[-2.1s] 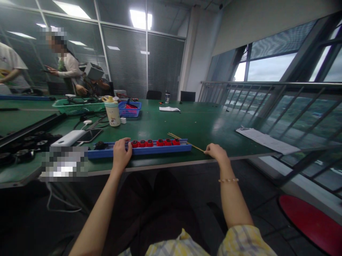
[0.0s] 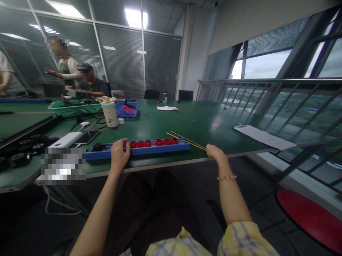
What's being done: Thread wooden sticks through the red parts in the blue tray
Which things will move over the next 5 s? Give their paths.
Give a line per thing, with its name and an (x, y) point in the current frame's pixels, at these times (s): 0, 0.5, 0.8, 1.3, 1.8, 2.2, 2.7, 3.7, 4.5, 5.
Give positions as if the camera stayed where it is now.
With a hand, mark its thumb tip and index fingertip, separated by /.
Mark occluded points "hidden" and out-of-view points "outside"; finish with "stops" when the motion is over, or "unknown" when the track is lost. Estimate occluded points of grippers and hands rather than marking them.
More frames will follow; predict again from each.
thin wooden stick: (189, 140) (186, 136) (180, 123) (155, 130) stops
thin wooden stick: (187, 142) (185, 137) (177, 124) (153, 135) (154, 137) (154, 138) stops
thin wooden stick: (187, 142) (185, 137) (177, 124) (154, 137) (154, 140) stops
right hand: (208, 152)/(207, 151) (206, 143)/(204, 144) (199, 136)/(195, 135) (181, 138)/(178, 138) (182, 139)/(179, 140) (181, 139)/(179, 140) (182, 139)/(179, 140) (184, 138)/(180, 138) stops

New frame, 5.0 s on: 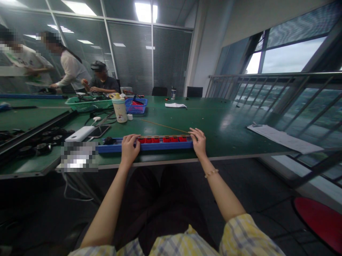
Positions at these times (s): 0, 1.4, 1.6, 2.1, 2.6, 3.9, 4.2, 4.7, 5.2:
thin wooden stick: (166, 127) (165, 135) (165, 134) (165, 134) (166, 134) (168, 134) (169, 134) (169, 135) (172, 135)
right hand: (192, 134)/(188, 133) (190, 135)/(185, 135) (190, 135)/(185, 134) (190, 135)/(185, 133) (195, 134)/(192, 131) (199, 134)/(202, 133) (203, 133)/(205, 134) stops

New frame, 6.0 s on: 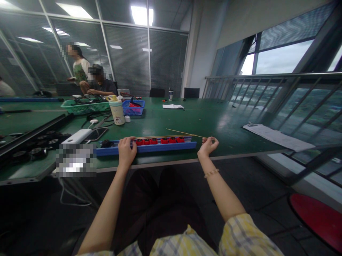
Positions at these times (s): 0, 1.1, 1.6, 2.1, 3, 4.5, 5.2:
thin wooden stick: (186, 133) (194, 137) (196, 139) stops
thin wooden stick: (163, 137) (163, 136) (164, 136) (164, 136) (163, 136) (167, 136) (172, 132)
right hand: (211, 137)/(212, 138) (212, 145)/(217, 145) (212, 148)/(217, 148) (211, 138)/(210, 140) (195, 138)/(192, 136) (197, 137)/(194, 136) (199, 137)/(197, 137)

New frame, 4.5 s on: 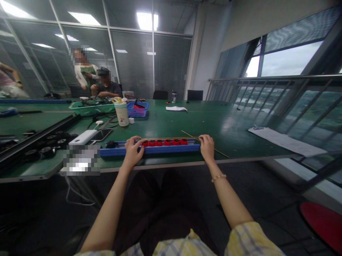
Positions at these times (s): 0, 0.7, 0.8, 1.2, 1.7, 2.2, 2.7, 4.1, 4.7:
thin wooden stick: (170, 138) (176, 134) (183, 131) (206, 114) (205, 117) (191, 132) (199, 139) (203, 143) (203, 143)
left hand: (143, 146)/(146, 141) (138, 143)/(138, 138) (138, 143)/(138, 138) (138, 143)/(138, 138) (138, 143)/(138, 138) (138, 143)/(138, 138) (137, 143)/(138, 139) (137, 143)/(137, 140) (141, 144)/(141, 140)
right hand: (200, 139)/(198, 139) (203, 139)/(201, 139) (204, 139)/(201, 139) (204, 137)/(203, 138) (202, 139)/(200, 142) (202, 142)/(200, 145) (213, 152)/(215, 154) (202, 139)/(199, 135) (194, 141)/(191, 140)

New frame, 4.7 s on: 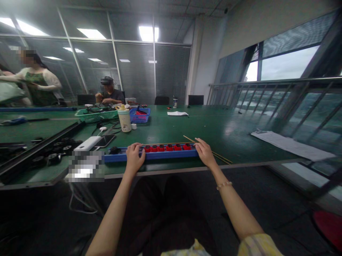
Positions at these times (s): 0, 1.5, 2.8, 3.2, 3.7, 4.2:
thin wooden stick: (206, 150) (206, 150) (206, 150) (200, 146) stops
thin wooden stick: (171, 143) (188, 133) (199, 145) (200, 147) stops
right hand: (197, 146)/(193, 145) (207, 143)/(207, 142) (218, 153)/(218, 154) (218, 156)/(217, 156) (220, 158)/(219, 157) (220, 159)/(218, 159)

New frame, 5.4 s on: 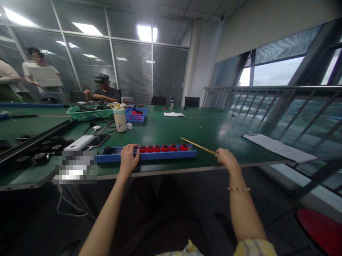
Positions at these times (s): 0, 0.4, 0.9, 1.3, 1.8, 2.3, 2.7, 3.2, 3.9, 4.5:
thin wooden stick: (199, 146) (197, 135) (173, 136) (168, 142) (166, 144) (166, 142) stops
thin wooden stick: (199, 146) (196, 138) (171, 138) (167, 143) stops
thin wooden stick: (199, 146) (196, 137) (171, 139) (168, 144) (167, 144) (166, 143) (167, 143) (166, 143) stops
right hand: (217, 155)/(216, 156) (217, 148)/(214, 148) (196, 145)/(192, 145) (195, 147)/(190, 145) (194, 147)/(189, 146) (192, 145)/(187, 145) stops

